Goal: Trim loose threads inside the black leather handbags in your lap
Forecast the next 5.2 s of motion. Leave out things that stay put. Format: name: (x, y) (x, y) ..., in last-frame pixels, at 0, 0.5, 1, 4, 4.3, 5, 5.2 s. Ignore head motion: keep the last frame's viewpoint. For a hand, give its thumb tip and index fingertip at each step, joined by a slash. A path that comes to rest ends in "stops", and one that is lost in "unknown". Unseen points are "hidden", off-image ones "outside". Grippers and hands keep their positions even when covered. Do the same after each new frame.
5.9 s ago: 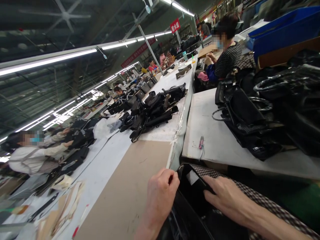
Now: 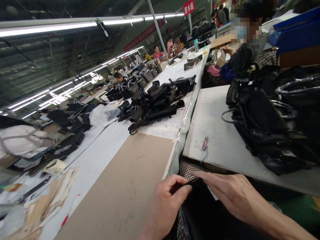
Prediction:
black leather handbag: (207, 217) (218, 226) (216, 226) hidden (206, 214) (216, 206) (215, 207)
left hand: (190, 187)/(191, 189) (193, 189)/(194, 195) (184, 191)/(190, 185) unknown
right hand: (212, 182)/(195, 175) (198, 187)/(196, 190) (203, 182)/(194, 183) unknown

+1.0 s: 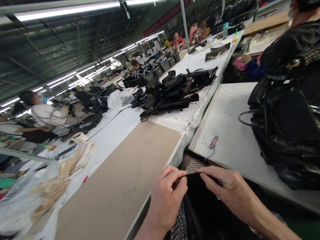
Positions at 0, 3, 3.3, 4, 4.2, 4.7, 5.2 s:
black leather handbag: (209, 213) hidden (202, 199) (213, 198) (211, 198) (206, 202) (212, 209)

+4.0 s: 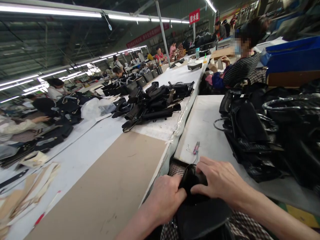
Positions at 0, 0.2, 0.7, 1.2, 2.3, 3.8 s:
black leather handbag: (201, 208) (199, 209) (195, 215) (201, 221) (203, 239) (197, 235)
left hand: (180, 191)/(180, 196) (181, 193)/(181, 197) (181, 201)/(184, 206) (187, 204)/(190, 208) (180, 220)/outside (169, 217)/(162, 231)
right hand: (197, 184)/(202, 177) (202, 175)/(202, 181) (195, 176)/(196, 184) (195, 178)/(199, 185) (194, 183)/(198, 191) (190, 182)/(194, 189)

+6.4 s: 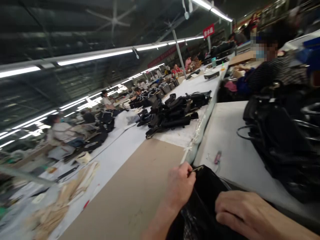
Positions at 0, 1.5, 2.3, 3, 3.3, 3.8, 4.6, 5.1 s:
black leather handbag: (207, 207) (217, 214) (210, 210) (207, 206) (209, 205) (217, 209) (212, 210) (215, 210)
left hand: (192, 175)/(195, 177) (206, 179)/(207, 184) (207, 172)/(206, 178) (205, 174)/(209, 178) (206, 173)/(210, 177) (211, 171)/(211, 176) (198, 177)/(198, 175) (202, 174)/(204, 177)

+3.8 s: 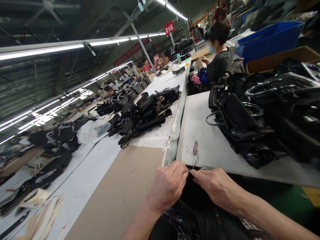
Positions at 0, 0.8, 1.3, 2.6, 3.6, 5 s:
black leather handbag: (196, 213) (192, 216) (194, 215) (194, 219) (194, 214) (188, 217)
left hand: (185, 173)/(187, 178) (174, 184)/(174, 181) (177, 178)/(179, 183) (168, 193)/(166, 190) (172, 186)/(177, 188) (162, 189)/(165, 196)
right hand: (196, 178)/(197, 185) (188, 176)/(190, 184) (187, 179)/(186, 182) (182, 182)/(176, 182) (184, 179)/(177, 181) (176, 181)/(171, 186)

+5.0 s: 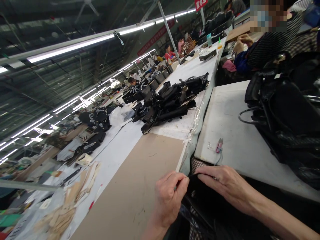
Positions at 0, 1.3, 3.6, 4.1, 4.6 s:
black leather handbag: (213, 213) (215, 229) hidden hidden hidden
black leather handbag: (285, 117) (285, 117) (285, 117) (281, 100) (269, 122)
left hand: (185, 178)/(187, 185) (178, 192)/(181, 193) (317, 145)/(300, 135) (307, 101)/(292, 99) (255, 100)/(255, 103)
right hand: (200, 175)/(193, 178) (191, 183)/(188, 191) unknown

